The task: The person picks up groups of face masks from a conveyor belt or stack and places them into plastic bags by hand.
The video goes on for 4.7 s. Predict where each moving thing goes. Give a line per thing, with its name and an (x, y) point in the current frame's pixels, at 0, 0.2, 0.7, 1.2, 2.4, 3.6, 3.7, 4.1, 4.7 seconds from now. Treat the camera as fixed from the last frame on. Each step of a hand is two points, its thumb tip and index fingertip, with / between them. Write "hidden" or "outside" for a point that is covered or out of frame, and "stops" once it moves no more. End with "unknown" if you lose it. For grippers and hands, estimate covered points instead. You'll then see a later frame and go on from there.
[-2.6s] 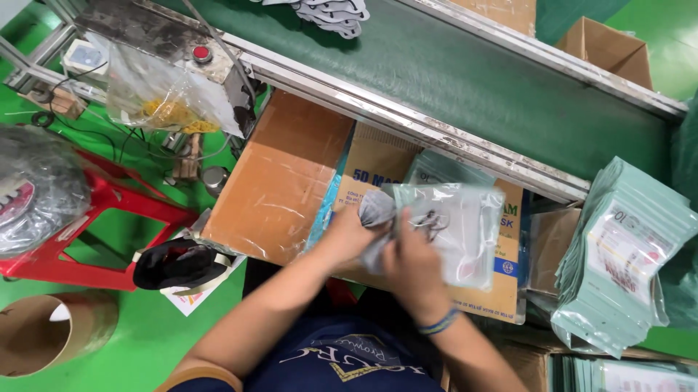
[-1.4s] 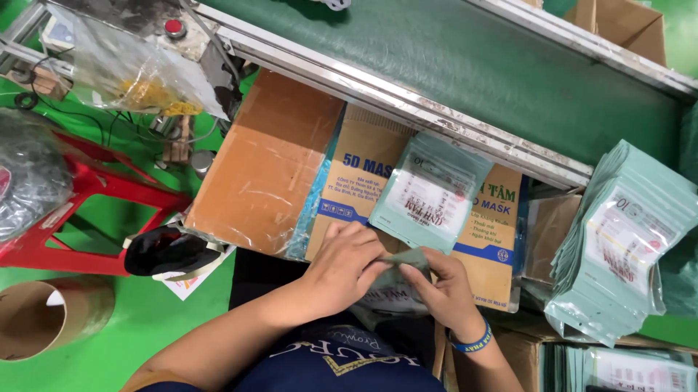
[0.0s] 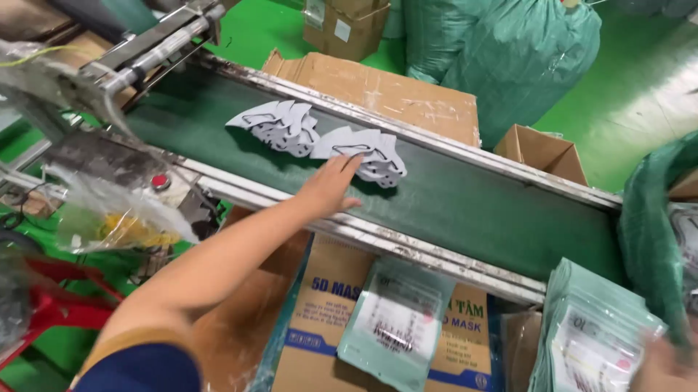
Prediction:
stack of grey face masks: (365, 154) (364, 152) (401, 206) (320, 305) (297, 325) (315, 320) (315, 319) (295, 311) outside
green printed plastic bag: (397, 321) (397, 321) (397, 321) (397, 321) (397, 321) (397, 321) (397, 321) (397, 321) (394, 301)
left hand: (358, 202)/(359, 162) (360, 174)/(362, 152) (404, 221)/(391, 221) (316, 339)/(323, 270) (282, 301)/(302, 313) (287, 340)/(308, 317) (295, 339)/(308, 317) (273, 314)/(281, 294) outside/(369, 384)

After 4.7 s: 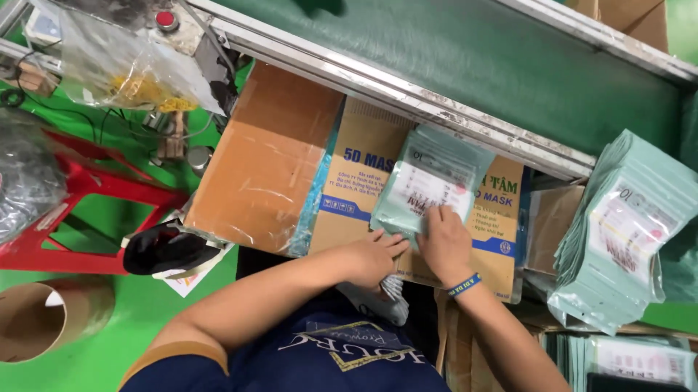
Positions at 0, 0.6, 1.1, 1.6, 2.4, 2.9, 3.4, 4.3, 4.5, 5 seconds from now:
stack of grey face masks: (378, 296) (379, 237) (388, 211) (374, 302) (391, 300) (392, 314) (386, 311) (379, 313) (363, 297) hidden
green printed plastic bag: (431, 187) (418, 191) (404, 231) (355, 327) (359, 333) (369, 351) (393, 345) (392, 369) (400, 329) hidden
left hand: (378, 297)/(386, 276) (368, 229)/(384, 210) (373, 208)/(378, 200) (389, 306)/(401, 290) (377, 283)/(374, 273) (373, 296)/(376, 285) (372, 303)/(376, 288) (363, 298)/(353, 291) (339, 274)/(334, 266) (363, 96)/(367, 50)
right hand: (420, 233)/(422, 217) (421, 217)/(411, 209) (374, 237)/(383, 203) (375, 300)/(376, 269) (408, 271)/(406, 268) (409, 282)/(409, 277) (396, 290)/(395, 284) (421, 291)/(414, 282) (406, 269)/(398, 264) outside

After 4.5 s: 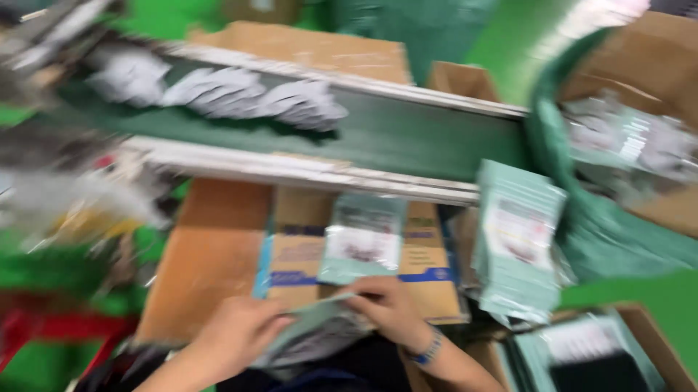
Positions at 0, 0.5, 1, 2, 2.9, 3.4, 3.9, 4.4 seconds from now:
stack of grey face masks: (305, 106) (305, 106) (312, 99) (246, 273) (272, 266) (247, 256) (338, 335) (315, 277)
green printed plastic bag: (363, 237) (363, 237) (363, 237) (363, 237) (363, 237) (356, 234) (350, 232) (351, 230)
left hand: (289, 321)/(283, 316) (282, 166)/(276, 130) (310, 122)/(306, 123) (255, 301)/(238, 250) (264, 273)/(271, 257) (240, 259)/(242, 249) (322, 334)/(332, 318) (307, 281)/(315, 267)
right hand: (350, 301)/(342, 298) (553, 168)/(562, 160) (353, 176)/(362, 154) (256, 297)/(253, 259) (300, 276)/(304, 233) (364, 279)/(358, 267) (352, 261)/(356, 252) (361, 256)/(347, 253)

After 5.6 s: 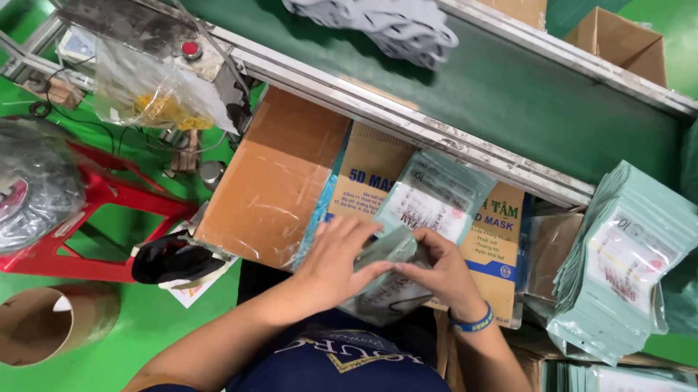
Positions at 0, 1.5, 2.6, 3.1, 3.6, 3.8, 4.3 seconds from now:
stack of grey face masks: (409, 30) (409, 30) (409, 30) (428, 59) (440, 102) (418, 184) (358, 206)
left hand: (384, 263)/(380, 229) (388, 276)/(388, 267) (403, 110)/(409, 69) (415, 73)/(418, 66) (424, 90)/(420, 103) (412, 185)/(406, 180) (351, 234)/(357, 195)
right hand: (398, 272)/(399, 249) (410, 277)/(407, 269) unknown

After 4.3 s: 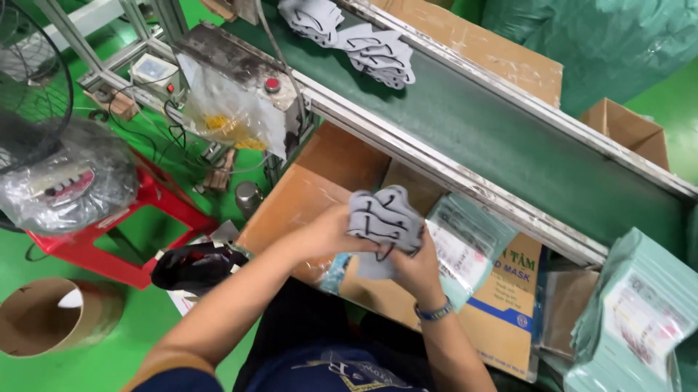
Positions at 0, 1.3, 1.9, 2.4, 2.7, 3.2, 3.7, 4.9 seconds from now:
stack of grey face masks: (384, 226) (395, 219) (393, 314) (392, 328) (415, 280) (440, 263) (428, 335) (428, 332)
green printed plastic bag: (467, 246) (467, 246) (451, 239) (463, 238) (462, 241) (442, 266) (432, 322) (433, 322)
left hand: (372, 253)/(381, 220) (358, 256)/(364, 201) (374, 302)/(395, 282) (378, 313)/(395, 301) (389, 275)/(403, 269) (400, 273)/(411, 270) (406, 308)/(408, 286) (416, 314)/(420, 306)
right hand: (386, 251)/(392, 223) (374, 254)/(373, 235) (418, 287)/(421, 282) (430, 262)/(430, 246) (452, 270)/(441, 259) (396, 292)/(401, 266) (429, 316)/(428, 304) (435, 324)/(429, 307)

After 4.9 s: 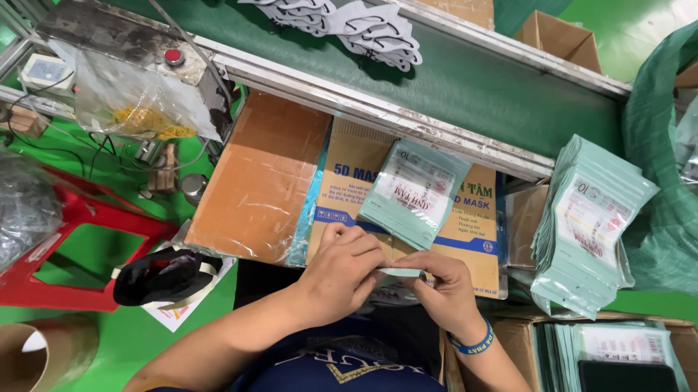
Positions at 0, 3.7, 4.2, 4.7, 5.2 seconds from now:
stack of grey face masks: (376, 35) (376, 35) (376, 35) (380, 56) (410, 162)
grey mask with blue handwriting: hidden (360, 124) (273, 166) stops
left hand: (382, 277)/(384, 268) (365, 166)/(361, 136) (330, 136)/(330, 102) (401, 70)/(396, 61) (444, 212)/(420, 197)
right hand: (406, 280)/(397, 265) (488, 318)/(488, 313) (466, 112)/(463, 111) (447, 92)/(451, 84) (458, 198)/(447, 176)

